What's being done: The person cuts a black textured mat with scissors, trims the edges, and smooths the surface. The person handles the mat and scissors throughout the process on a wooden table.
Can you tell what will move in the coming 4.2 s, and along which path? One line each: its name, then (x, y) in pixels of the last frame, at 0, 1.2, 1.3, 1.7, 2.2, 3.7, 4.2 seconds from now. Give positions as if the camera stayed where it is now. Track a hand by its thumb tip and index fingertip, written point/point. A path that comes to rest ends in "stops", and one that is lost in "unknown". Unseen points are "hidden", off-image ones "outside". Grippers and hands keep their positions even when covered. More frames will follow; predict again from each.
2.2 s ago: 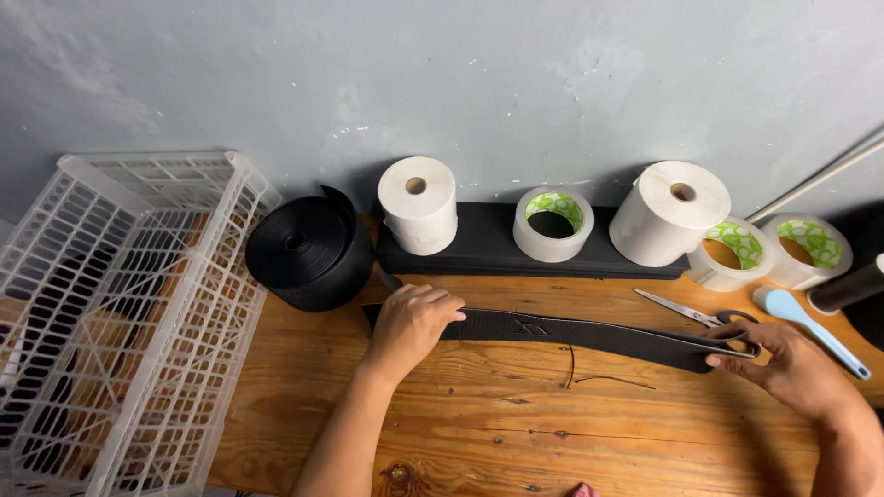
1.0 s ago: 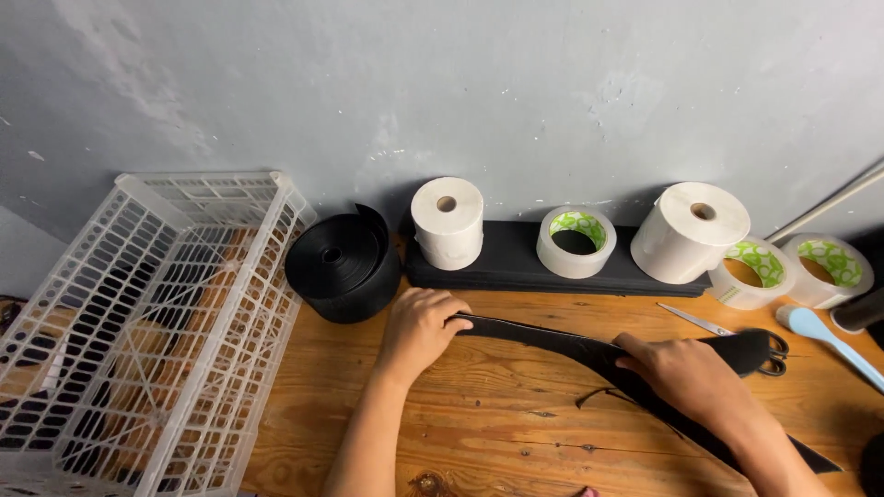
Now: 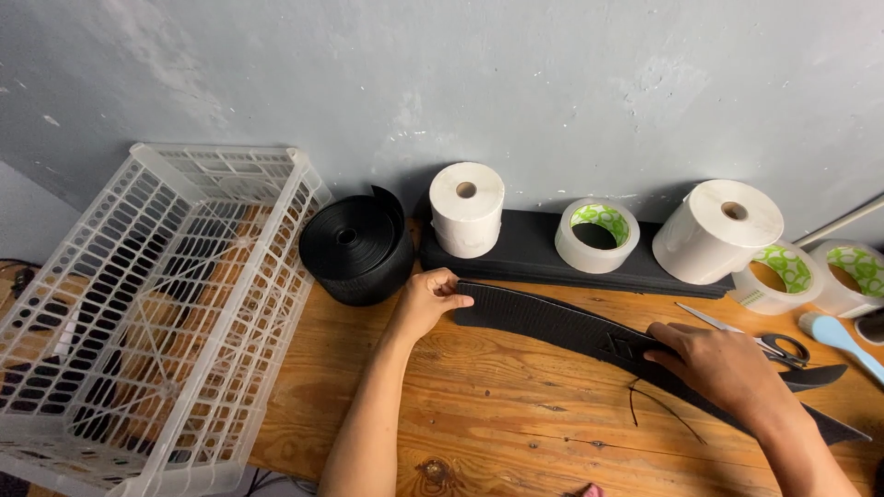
black textured mat with cut-out logo: (624, 347) (620, 341) (610, 335) (579, 325) (542, 319) (563, 325) (587, 332)
left hand: (473, 301)/(460, 297) (454, 272)/(451, 269) (444, 268)/(441, 266) (407, 272)/(406, 272) (376, 290)/(376, 289) (404, 304)/(394, 298) (440, 312)/(434, 311)
right hand: (650, 357)/(673, 352) (652, 353)/(680, 342) (674, 359)/(685, 327) (756, 366)/(757, 361) (717, 339)/(773, 357) (729, 343)/(727, 338) (741, 345)/(732, 332)

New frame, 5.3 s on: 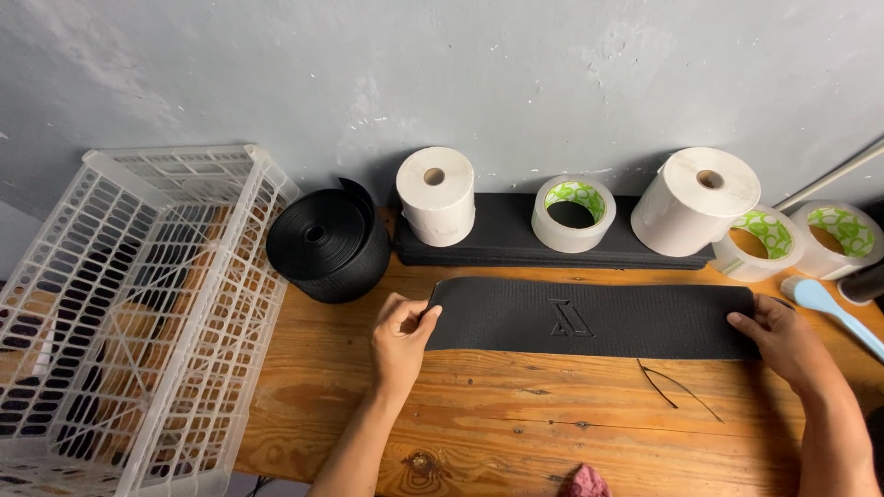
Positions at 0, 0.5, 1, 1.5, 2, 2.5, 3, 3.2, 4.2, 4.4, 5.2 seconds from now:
black textured mat with cut-out logo: (577, 318) (577, 319) (576, 320) (577, 321) (575, 320) (574, 320) (574, 318) (562, 316) (520, 331) (517, 329) (515, 325)
left hand: (436, 308)/(431, 312) (430, 308)/(421, 310) (421, 306)/(416, 307) (421, 308)/(419, 308) (421, 308)/(418, 307) (423, 310)/(418, 306) (423, 308)/(419, 307) (411, 306)/(406, 304) (360, 314)/(352, 314) (360, 314)/(352, 313) (362, 314)/(347, 303)
right hand: (731, 315)/(730, 314) (734, 318)/(732, 312) (734, 318)/(729, 309) (735, 320)/(726, 304) (733, 320)/(726, 305) (735, 319)/(728, 305) (735, 318)/(729, 302) (722, 320)/(718, 312) (672, 329)/(705, 332) (665, 329)/(683, 329) (657, 331)/(678, 315)

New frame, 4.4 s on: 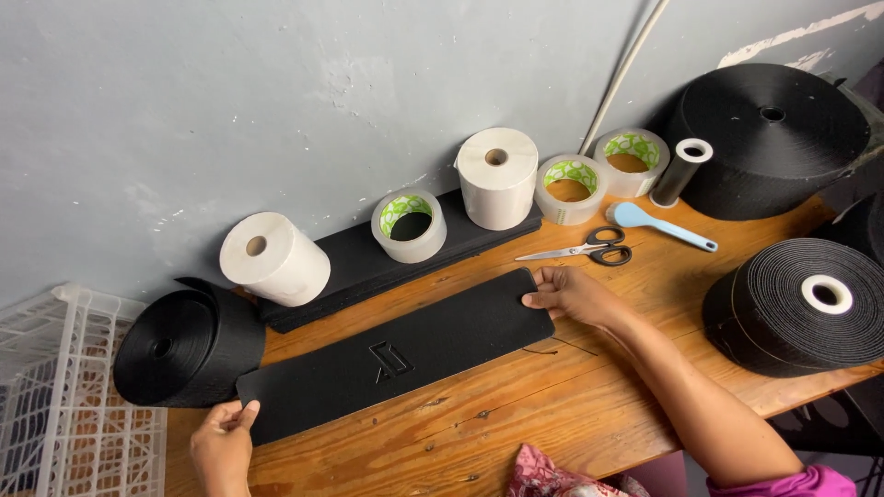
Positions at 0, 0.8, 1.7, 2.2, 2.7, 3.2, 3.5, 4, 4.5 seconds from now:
left hand: (253, 405)/(247, 405) (256, 403)/(238, 399) (339, 361)/(314, 333) (481, 357)/(480, 305) (488, 352)/(480, 303) (521, 349)/(505, 293) stops
right hand: (523, 301)/(537, 295) (520, 305)/(529, 284) (475, 379)/(488, 309) (482, 381)/(492, 311) (539, 318)/(517, 302) (539, 317)/(518, 301) (539, 316)/(517, 300) (543, 305)/(525, 292) (541, 294)/(532, 287)

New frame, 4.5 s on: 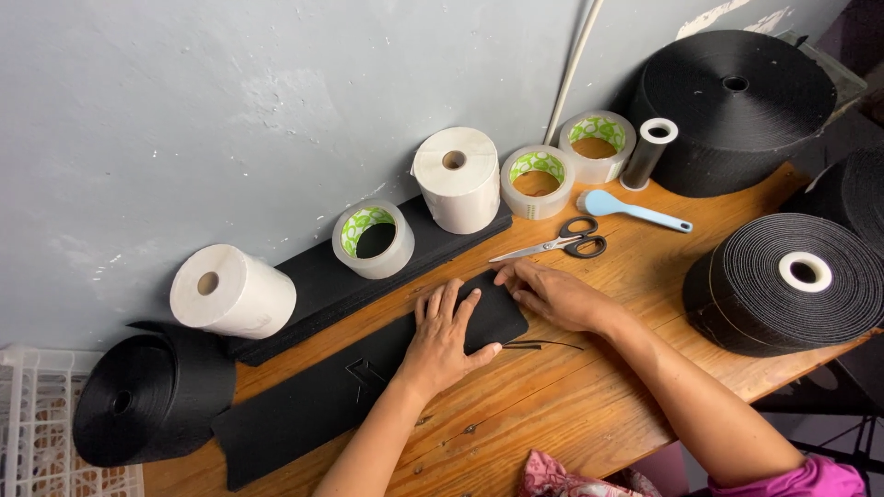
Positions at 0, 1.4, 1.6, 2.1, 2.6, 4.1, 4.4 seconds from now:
right hand: (514, 292)/(504, 285) (500, 391)/(506, 319) (504, 389)/(506, 318) (517, 354)/(510, 320) (523, 297)/(526, 284) (514, 387)/(506, 326) (507, 356)/(508, 296)

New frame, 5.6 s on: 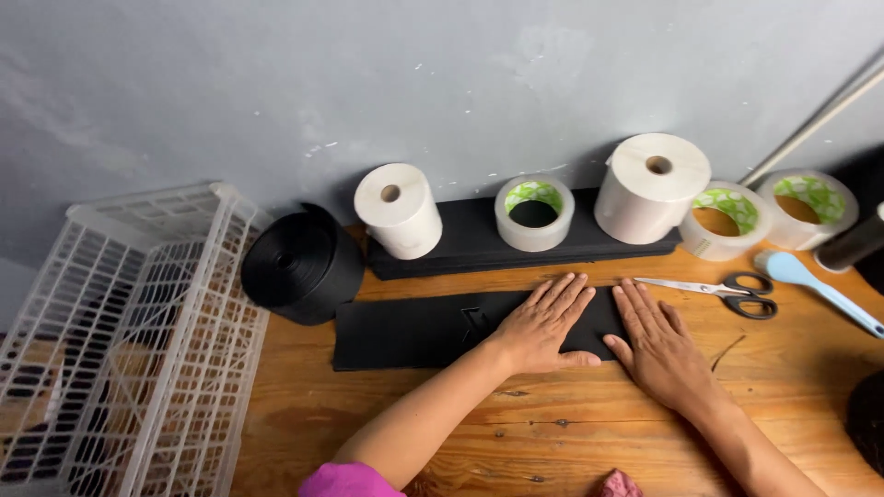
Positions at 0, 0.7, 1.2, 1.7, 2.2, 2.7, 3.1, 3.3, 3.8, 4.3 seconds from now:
left hand: (595, 366)/(592, 292) (512, 341)/(521, 297) (502, 352)/(498, 296) (407, 378)/(405, 311) (366, 377)/(375, 323) (360, 372)/(373, 330) (433, 369)/(418, 325) (448, 368)/(434, 320) (464, 372)/(457, 327) (462, 374)/(455, 337)
right hand: (606, 342)/(617, 288) (607, 334)/(616, 283) (568, 337)/(564, 287) (574, 341)/(568, 288) (573, 341)/(567, 289) (577, 342)/(569, 288) (580, 342)/(572, 290) (581, 342)/(572, 288) (571, 338)/(562, 282) (440, 354)/(414, 317)

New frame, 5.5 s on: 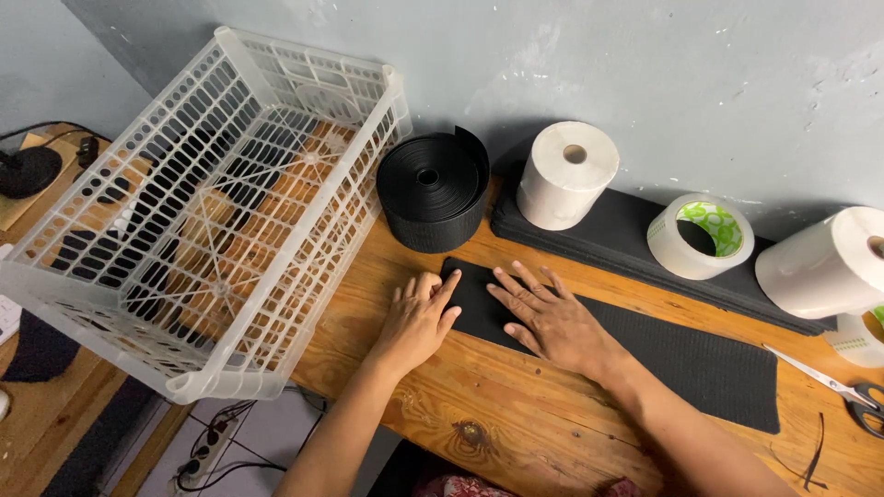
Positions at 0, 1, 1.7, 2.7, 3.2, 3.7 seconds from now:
left hand: (454, 311)/(458, 273) (422, 316)/(424, 295) (429, 326)/(428, 304) (427, 323)/(424, 297) (407, 320)/(422, 293) (465, 369)/(435, 317)
right hand: (505, 328)/(489, 290) (471, 329)/(458, 293) stops

